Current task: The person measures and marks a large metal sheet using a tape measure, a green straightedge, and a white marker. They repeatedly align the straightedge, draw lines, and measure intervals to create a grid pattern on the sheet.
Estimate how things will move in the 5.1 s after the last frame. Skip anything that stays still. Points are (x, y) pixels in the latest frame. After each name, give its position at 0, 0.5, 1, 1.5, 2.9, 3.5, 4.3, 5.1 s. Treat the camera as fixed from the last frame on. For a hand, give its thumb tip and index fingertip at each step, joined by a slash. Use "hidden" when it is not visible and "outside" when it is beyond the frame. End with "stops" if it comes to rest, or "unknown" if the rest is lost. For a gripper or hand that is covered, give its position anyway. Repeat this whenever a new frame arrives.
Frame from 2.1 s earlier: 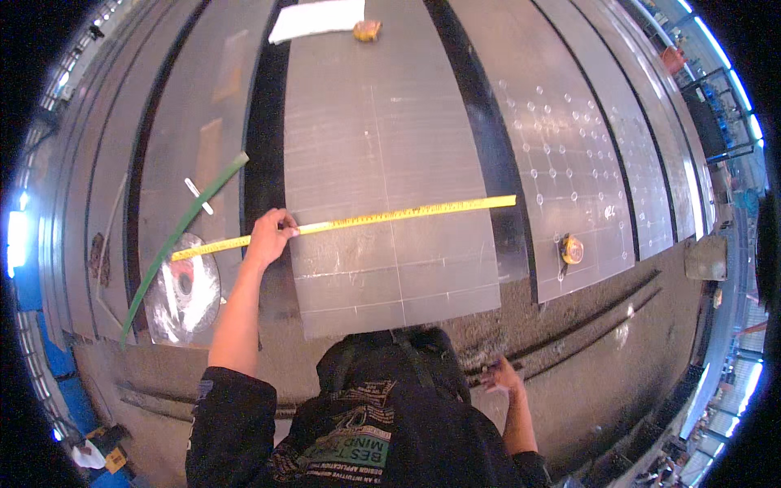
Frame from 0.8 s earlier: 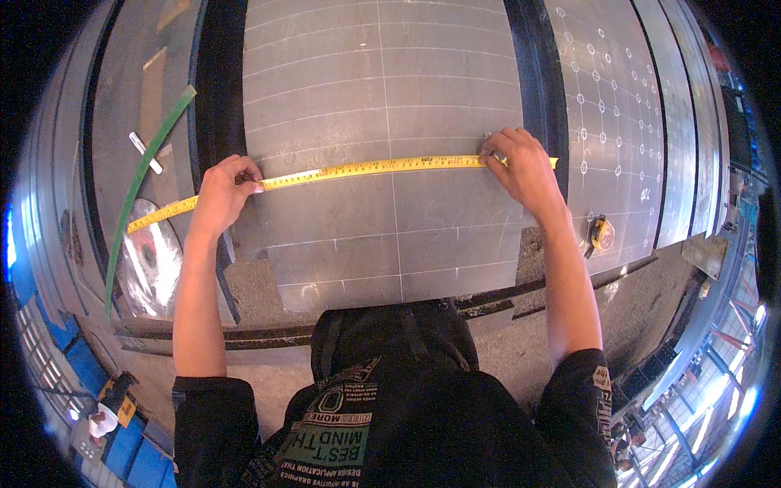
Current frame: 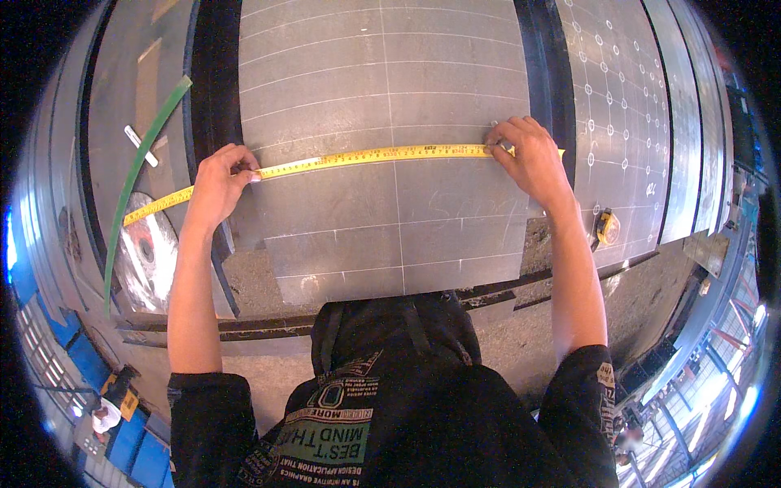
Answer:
white chalk marker: (494, 124) (476, 147) (457, 171) (459, 149) (482, 199) (476, 167) (485, 196) (505, 167)
left hand: (253, 175)/(249, 167) (252, 175)/(247, 168) (247, 179)/(245, 171) (247, 180)/(243, 172) (247, 180)/(242, 172) (243, 182)/(239, 174) (242, 184)/(237, 175) (237, 184)/(232, 177)
right hand: (494, 148)/(497, 141) (517, 142)/(514, 127) (460, 179)/(467, 176) (460, 156)/(470, 158) (484, 205)/(496, 202) (478, 174)/(486, 174) (487, 197)/(495, 194) (507, 175)/(512, 176)

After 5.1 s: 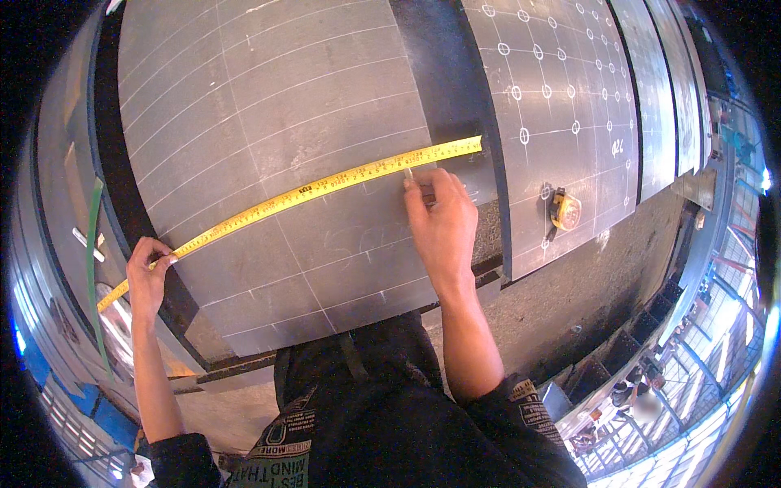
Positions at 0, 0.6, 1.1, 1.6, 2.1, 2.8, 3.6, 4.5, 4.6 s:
yellow measuring tape strip: (242, 220) (242, 221) (229, 225) (216, 233) (217, 232) (216, 233) (212, 236) stops
white chalk marker: (409, 176) (430, 219) (266, 251) (253, 230) (254, 229) (231, 248) (229, 241) (239, 281) (233, 274)
left hand: (168, 259)/(162, 254) (168, 261)/(162, 256) (177, 254)/(171, 248) (179, 251)/(173, 247) stops
right hand: (413, 185)/(421, 183) (426, 224)/(440, 217) (276, 257)/(283, 250) (256, 238)/(265, 237) (256, 239)/(265, 236) (232, 257)/(244, 251) (231, 252)/(239, 248) (237, 284)/(248, 278) (235, 279)/(245, 272)

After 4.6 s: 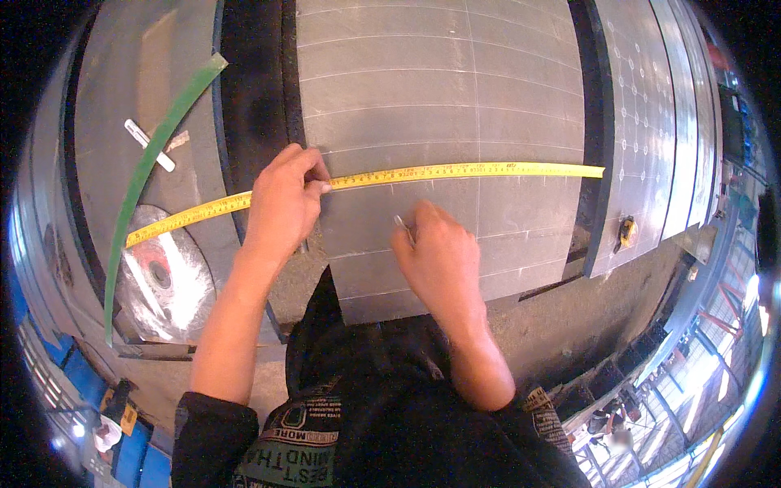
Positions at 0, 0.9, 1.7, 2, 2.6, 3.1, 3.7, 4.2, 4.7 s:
yellow measuring tape strip: (375, 178) (366, 178) (366, 178) (375, 171) (361, 123) (413, 25) outside outside outside
white chalk marker: (400, 224) (358, 194) (372, 271) hidden hidden hidden hidden outside hidden
left hand: (324, 188)/(316, 177) (324, 183)/(320, 173) (324, 183)/(320, 174) (329, 175)/(324, 169) (268, 182)/(256, 178) (293, 64)/(279, 54) outside outside outside
right hand: (403, 230)/(417, 225) (359, 202)/(372, 203) (374, 273)/(389, 266) (428, 321)/(442, 311) (481, 337)/(481, 334) (486, 292)/(485, 287) (560, 282)/(549, 279) outside outside

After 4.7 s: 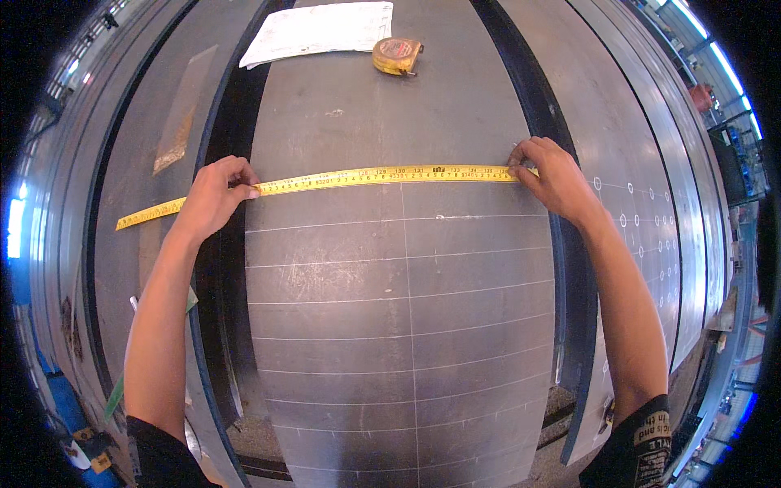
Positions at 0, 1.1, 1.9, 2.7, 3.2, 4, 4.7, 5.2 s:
white chalk marker: hidden hidden (523, 145) (457, 187) (457, 188) (481, 249) (484, 187) (488, 188)
right hand: (519, 170)/(521, 162) (519, 171)/(521, 163) (526, 165)/(523, 158) (458, 199)/(470, 197) (458, 201)/(468, 198) (487, 263)/(498, 249) (487, 200)/(496, 198) (490, 200)/(500, 200)

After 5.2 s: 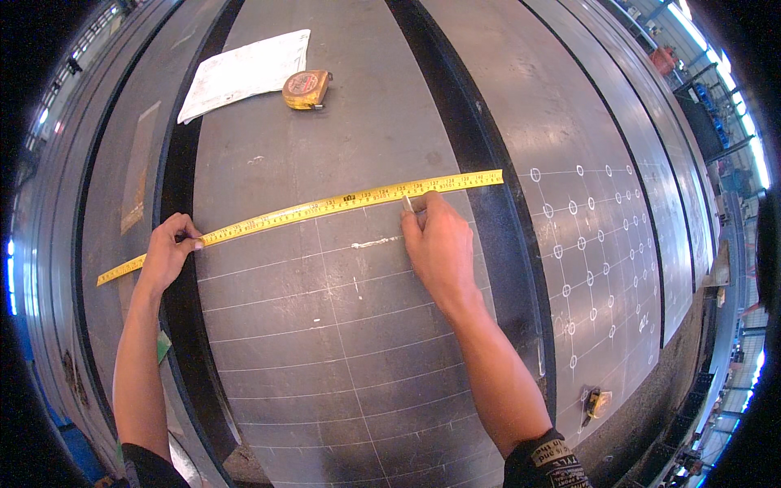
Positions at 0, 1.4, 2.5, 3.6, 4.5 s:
white chalk marker: (408, 204) (441, 195) (420, 290) (284, 229) (292, 265)
left hand: (197, 245)/(189, 240) (191, 247)/(184, 240) (196, 245)/(189, 238) (208, 240)/(204, 233) (206, 240)/(202, 234)
right hand: (411, 216)/(423, 213) (445, 206)/(455, 204) (437, 294)/(447, 285) (291, 238)/(298, 231) (299, 274)/(308, 265)

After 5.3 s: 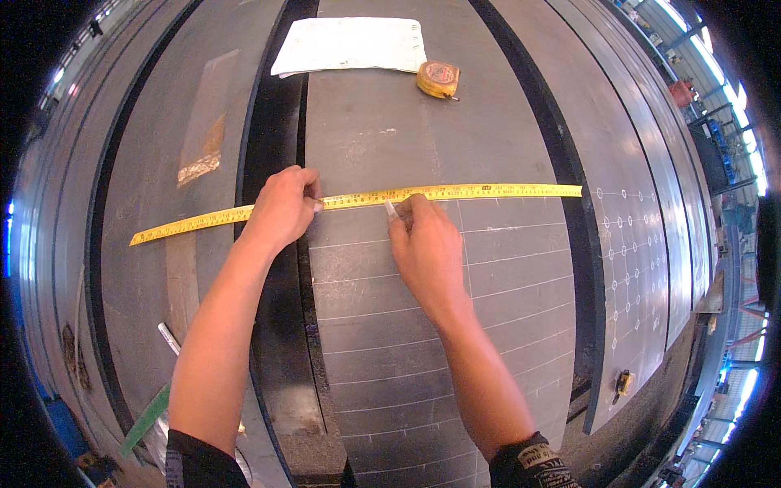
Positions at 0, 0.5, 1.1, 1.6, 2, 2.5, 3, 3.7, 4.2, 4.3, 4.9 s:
yellow measuring tape strip: (364, 199) (363, 198) (364, 198) (359, 200) (355, 200) (355, 201) (347, 194) (131, 288) stops
white chalk marker: (390, 210) (382, 209) (384, 220) (373, 222) (346, 209) (345, 225) hidden hidden hidden hidden outside
left hand: (315, 205)/(311, 197) (316, 205)/(311, 197) (317, 204)/(312, 195) (319, 204)/(313, 196) (315, 200)/(317, 196) (320, 201)/(318, 197) (300, 199)/(295, 190) (143, 348)/(123, 327) outside outside outside
right hand: (401, 220)/(409, 212) (390, 220)/(398, 213) (394, 226)/(402, 224) (382, 233)/(392, 228) (352, 219)/(363, 212) (351, 238)/(361, 232) (448, 422)/(460, 414) (483, 483)/(492, 467) (491, 482)/(495, 478) (493, 486)/(497, 482) outside

